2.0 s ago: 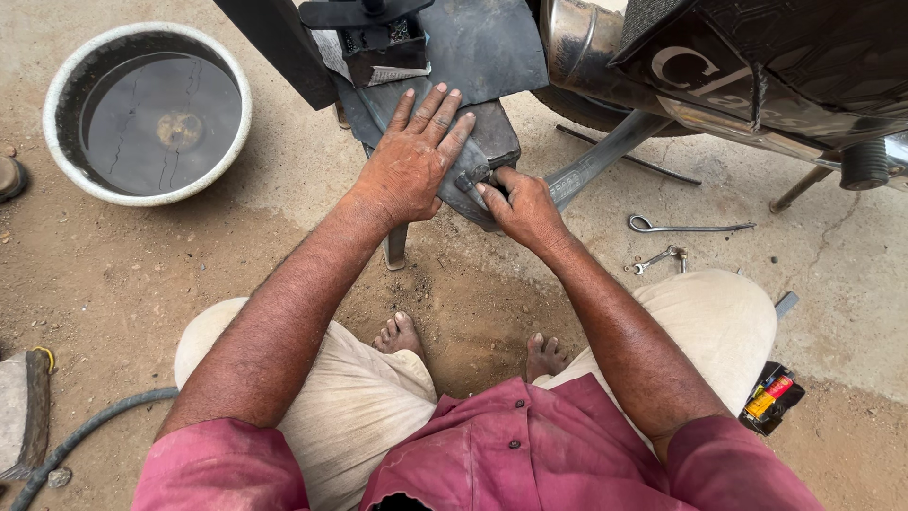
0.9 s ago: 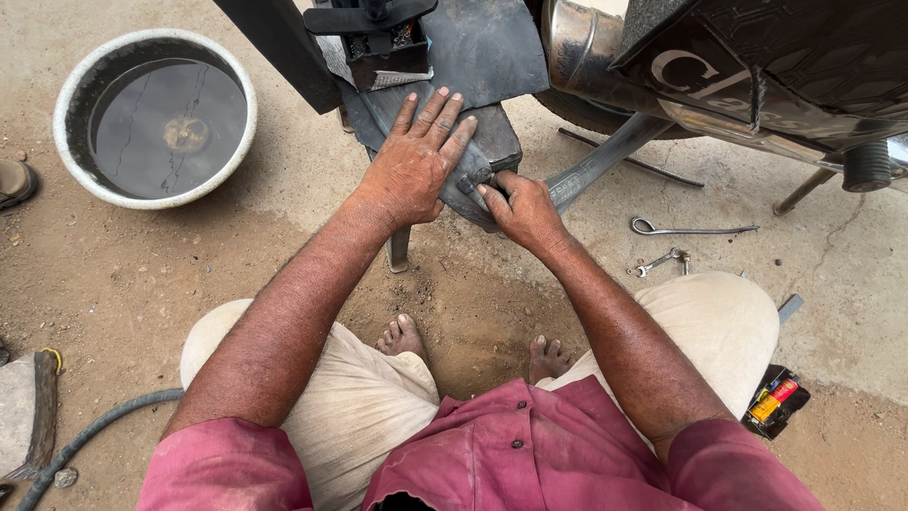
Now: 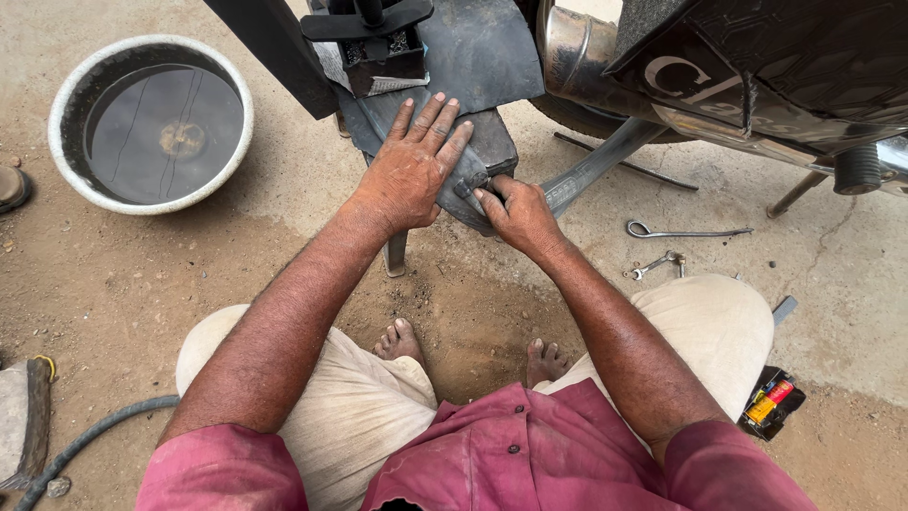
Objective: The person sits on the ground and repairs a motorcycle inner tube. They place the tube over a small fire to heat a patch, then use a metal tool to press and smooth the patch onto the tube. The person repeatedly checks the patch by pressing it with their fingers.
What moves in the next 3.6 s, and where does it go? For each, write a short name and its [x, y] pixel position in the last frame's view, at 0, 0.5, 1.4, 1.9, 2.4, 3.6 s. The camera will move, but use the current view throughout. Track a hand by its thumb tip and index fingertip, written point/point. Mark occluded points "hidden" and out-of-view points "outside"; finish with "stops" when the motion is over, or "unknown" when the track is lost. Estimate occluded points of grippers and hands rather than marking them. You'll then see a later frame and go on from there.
right hand: [477, 195]/[488, 198] [475, 196]/[488, 200] [475, 195]/[486, 199] [475, 195]/[486, 198] [475, 195]/[488, 200] [518, 219]/[541, 213]

